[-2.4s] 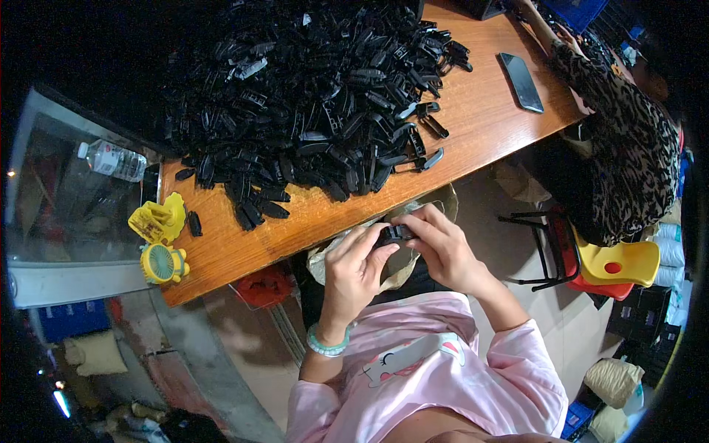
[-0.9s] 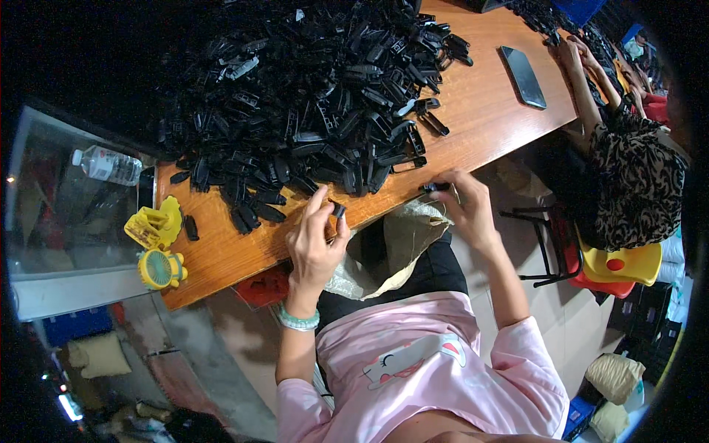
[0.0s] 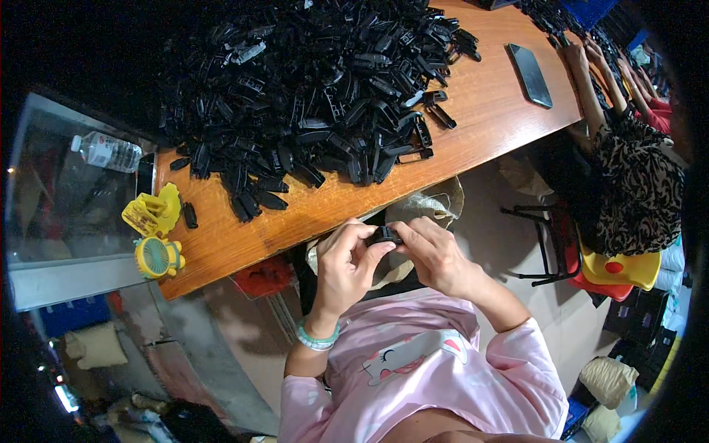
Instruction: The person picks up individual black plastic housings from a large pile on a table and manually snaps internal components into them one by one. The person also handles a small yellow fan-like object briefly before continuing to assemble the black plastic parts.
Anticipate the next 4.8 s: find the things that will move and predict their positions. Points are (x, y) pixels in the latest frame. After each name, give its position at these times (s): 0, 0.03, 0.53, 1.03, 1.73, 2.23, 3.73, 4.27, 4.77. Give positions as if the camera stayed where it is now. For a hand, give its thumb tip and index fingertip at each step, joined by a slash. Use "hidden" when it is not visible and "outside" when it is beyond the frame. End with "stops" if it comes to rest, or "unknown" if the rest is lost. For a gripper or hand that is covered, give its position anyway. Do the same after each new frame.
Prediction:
black plastic housing: (415, 156) (415, 156) (415, 156) (420, 164) (398, 226) (396, 218) hidden hidden hidden
black plastic insert: (309, 175) (309, 175) (309, 175) (324, 182) (383, 226) (384, 215) hidden hidden hidden
black plastic housing: hidden hidden hidden hidden hidden hidden (416, 168) (402, 213) (394, 221)
black plastic insert: hidden hidden hidden hidden hidden hidden (343, 190) (378, 220) (382, 220)
left hand: (386, 238)/(374, 231) (386, 238)/(374, 231) (381, 242)/(384, 227) (322, 189)/(318, 185) (387, 233)/(377, 221) (387, 224)/(379, 218) (349, 200)/(338, 195) (375, 228)/(369, 213) (385, 227)/(374, 210)
right hand: (398, 249)/(393, 218) (398, 248)/(392, 217) (394, 255)/(401, 231) (426, 169)/(429, 157) (401, 237)/(393, 209) (398, 238)/(390, 205) (420, 168)/(410, 153) (410, 224)/(395, 189) (403, 240)/(387, 213)

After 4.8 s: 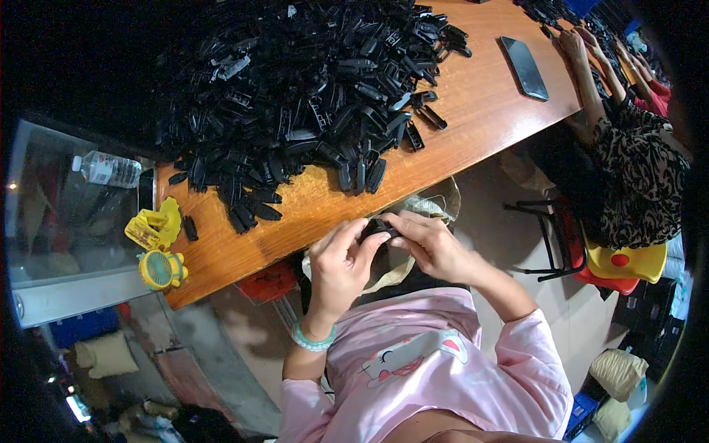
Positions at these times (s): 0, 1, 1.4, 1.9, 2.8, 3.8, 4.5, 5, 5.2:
black plastic housing: (432, 117) (432, 117) (443, 149) (398, 220) (390, 219) hidden hidden hidden hidden
black plastic insert: (376, 175) (378, 169) (368, 196) (384, 221) (380, 218) hidden hidden hidden hidden
black plastic housing: hidden hidden hidden hidden (422, 98) (429, 98) (440, 131) (447, 113) (447, 111)
black plastic insert: hidden hidden hidden hidden hidden (341, 173) (377, 200) (393, 203) (395, 204)
left hand: (377, 234)/(365, 218) (382, 180)/(378, 174) (365, 202)/(362, 185) (386, 231)/(377, 213) (393, 220)/(390, 204) (334, 159)/(332, 144) (383, 210)/(382, 193) (399, 212)/(396, 197) (400, 212)/(398, 200)
right hand: (396, 246)/(378, 220) (446, 158)/(437, 147) (442, 155)/(437, 142) (406, 232)/(393, 203) (398, 231)/(391, 194) (436, 98)/(433, 86) (442, 136)/(443, 118) (465, 118)/(458, 91) (462, 112)/(456, 82)

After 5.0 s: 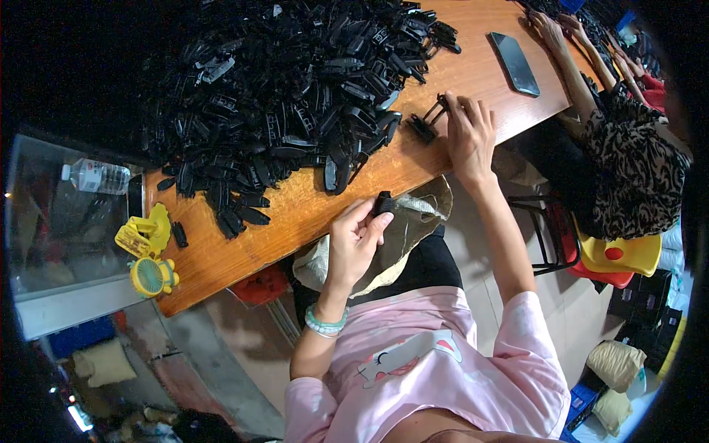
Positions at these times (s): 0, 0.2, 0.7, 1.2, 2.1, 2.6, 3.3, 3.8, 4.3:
black plastic housing: (435, 111) (436, 109) (426, 102) (409, 203) (403, 218) hidden hidden hidden hidden
black plastic housing: hidden hidden hidden (443, 99) (443, 99) (443, 99) (444, 105) (436, 176) (409, 193)
black plastic insert: (421, 128) (421, 128) (421, 128) (421, 128) (421, 128) (421, 128) (450, 145) (425, 177) (402, 195)
left hand: (389, 212)/(385, 197) (389, 213)/(387, 200) (390, 212)/(389, 207) (387, 219)/(381, 197) (398, 219)/(391, 197) (379, 191)/(381, 184) (439, 150)/(439, 132) (413, 185)/(407, 163) (415, 194)/(407, 173)
right hand: (454, 114)/(447, 87) (451, 108)/(444, 79) (438, 103)/(429, 84) (416, 207)/(401, 180) (400, 232)/(399, 194) (412, 222)/(408, 205) (450, 115)/(451, 105) (437, 189)/(425, 160) (420, 208)/(412, 177)

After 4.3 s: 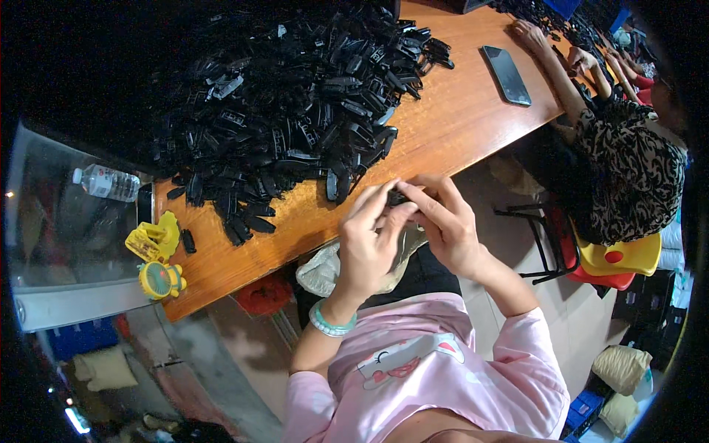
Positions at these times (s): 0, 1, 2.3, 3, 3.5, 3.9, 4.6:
black plastic housing: hidden (406, 172) (345, 245) (349, 254) hidden hidden hidden
black plastic insert: hidden (305, 161) (333, 250) (339, 258) hidden hidden hidden
left hand: (408, 201)/(401, 181) (319, 181)/(314, 167) (335, 256)/(322, 238) (338, 262)/(339, 240) (160, 270)/(138, 287) (161, 295)/(139, 281) (171, 294)/(150, 279)
right hand: (415, 214)/(406, 185) (407, 168)/(408, 155) (354, 250)/(340, 226) (352, 258)/(351, 239) (352, 270)/(348, 254) (358, 286)/(355, 275) (173, 241)/(153, 219)

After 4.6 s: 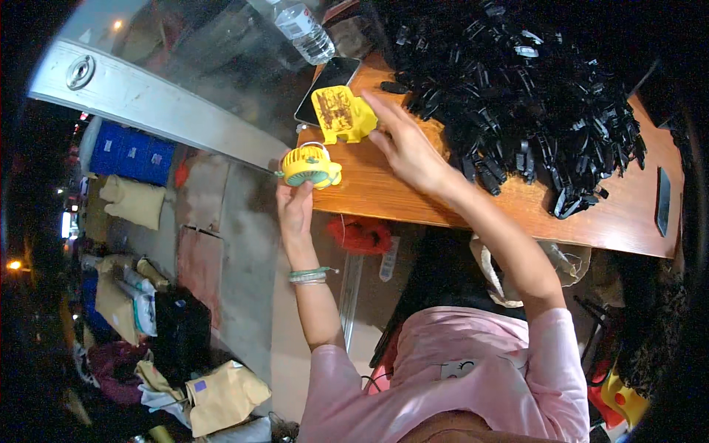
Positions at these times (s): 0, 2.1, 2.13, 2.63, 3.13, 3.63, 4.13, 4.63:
small yellow and green fan: (309, 168) (315, 176) (315, 176) (239, 187) (239, 160) (297, 167) (296, 139) (315, 179)
left hand: (311, 178)/(291, 148) (329, 192)/(324, 174) (329, 191)/(323, 174) (258, 194)/(233, 178) (259, 173)/(234, 155) (309, 175)/(296, 152) (312, 148)/(296, 126) (325, 191)/(317, 172)
right hand: (373, 130)/(367, 93) (464, 260)/(458, 254) (465, 261)/(459, 255) (461, 262)/(455, 258) (390, 230)/(382, 224) (389, 255)/(384, 249) (402, 258)/(396, 253) (412, 261)/(406, 254)

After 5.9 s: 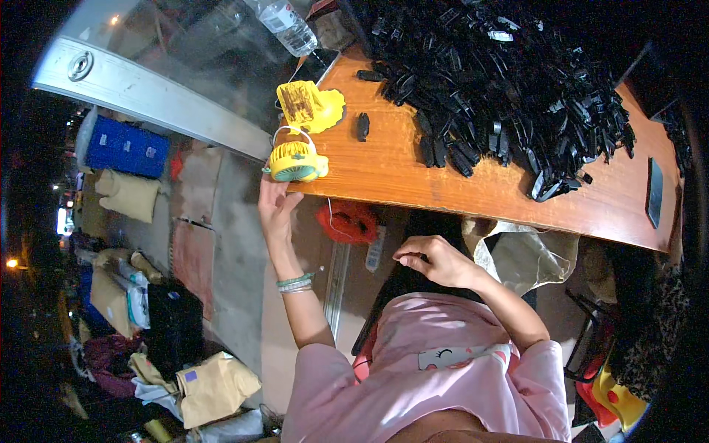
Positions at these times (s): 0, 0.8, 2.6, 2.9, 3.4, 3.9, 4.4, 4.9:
black plastic insert: (362, 126) (362, 126) (356, 121) (421, 165) (520, 232) (525, 216) (529, 232) (531, 243)
black plastic housing: hidden hidden hidden hidden (540, 193) (538, 195) (541, 240) (535, 250)
left hand: (303, 188)/(274, 157) (313, 178)/(295, 153) (361, 124)/(353, 125) (419, 167)/(416, 151) (516, 240)/(522, 221) (524, 224)/(524, 204) (521, 240)/(524, 223) (528, 251)/(531, 231)
right hand: (403, 258)/(398, 253) (408, 260)/(402, 255) (537, 221)/(540, 200) (549, 207)/(548, 184) (545, 205)/(560, 191) (549, 212)/(555, 197) (548, 247)/(554, 222) (535, 270)/(542, 238)

